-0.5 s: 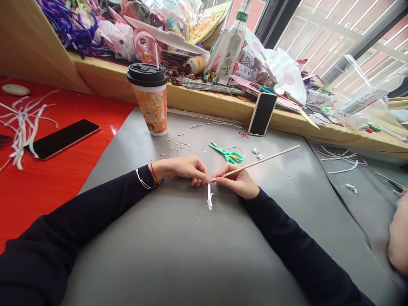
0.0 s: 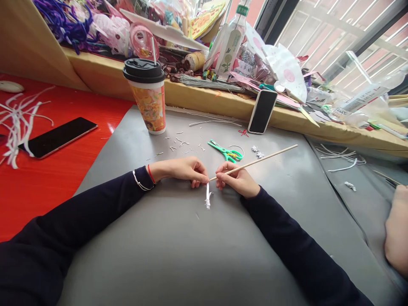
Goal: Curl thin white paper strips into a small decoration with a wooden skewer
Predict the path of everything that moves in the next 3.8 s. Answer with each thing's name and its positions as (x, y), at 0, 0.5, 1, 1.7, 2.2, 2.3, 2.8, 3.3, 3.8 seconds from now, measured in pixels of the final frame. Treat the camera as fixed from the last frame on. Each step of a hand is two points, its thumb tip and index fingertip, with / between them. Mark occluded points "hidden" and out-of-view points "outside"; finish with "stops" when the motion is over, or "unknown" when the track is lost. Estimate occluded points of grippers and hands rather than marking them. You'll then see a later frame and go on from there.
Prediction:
white paper strip decoration: (208, 195) (207, 195) (208, 197) (208, 197) (211, 195) (211, 195) (208, 194) (206, 184) (213, 193)

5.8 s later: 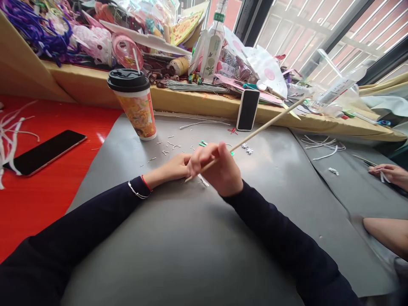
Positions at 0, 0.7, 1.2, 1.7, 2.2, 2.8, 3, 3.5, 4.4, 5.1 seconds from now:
wooden skewer: (246, 139) (245, 160) (249, 168) (250, 171) (246, 186) (246, 185) (247, 181) (241, 196) (247, 186) (251, 186)
right hand: (229, 146)/(199, 167) (206, 153)/(209, 154) (202, 157)/(208, 159) (201, 160)/(205, 161) (198, 165)/(198, 165) (197, 164)/(197, 164) (197, 165)/(196, 164) (197, 166)/(194, 164) (197, 164)/(196, 158) (198, 164)/(197, 165)

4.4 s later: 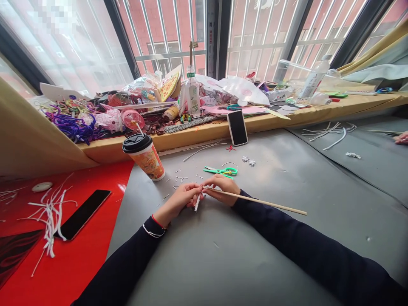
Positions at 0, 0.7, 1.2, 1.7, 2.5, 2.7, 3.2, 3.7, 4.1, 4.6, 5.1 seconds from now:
wooden skewer: (256, 201) (260, 201) (260, 200) (259, 197) (265, 210) (267, 222) (265, 186) (250, 172) (245, 172) (239, 168) (232, 169)
white paper strip decoration: (198, 201) (195, 201) (194, 201) (196, 201) (195, 203) (193, 204) (200, 204) (205, 201) (208, 202) (208, 204) (205, 203)
right hand: (204, 191)/(203, 186) (205, 191)/(205, 193) (207, 192)/(206, 194) (206, 192)/(206, 193) (207, 194)/(206, 197) (210, 196)/(207, 202) (209, 191)/(209, 192) (208, 189)/(212, 186) (206, 191)/(210, 187) (206, 192)/(209, 188) (209, 182)/(218, 194)

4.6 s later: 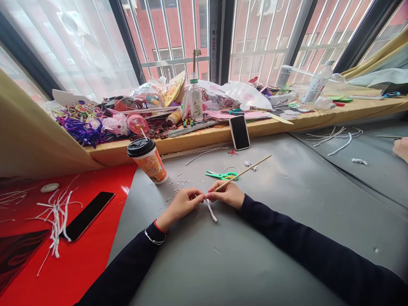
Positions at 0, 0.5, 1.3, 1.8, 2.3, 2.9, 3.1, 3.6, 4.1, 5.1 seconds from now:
wooden skewer: (241, 173) (234, 174) (244, 186) (243, 184) (243, 184) (244, 184) (245, 184) (246, 186) stops
right hand: (207, 197)/(211, 193) (211, 187)/(220, 199) (210, 196)/(209, 195) stops

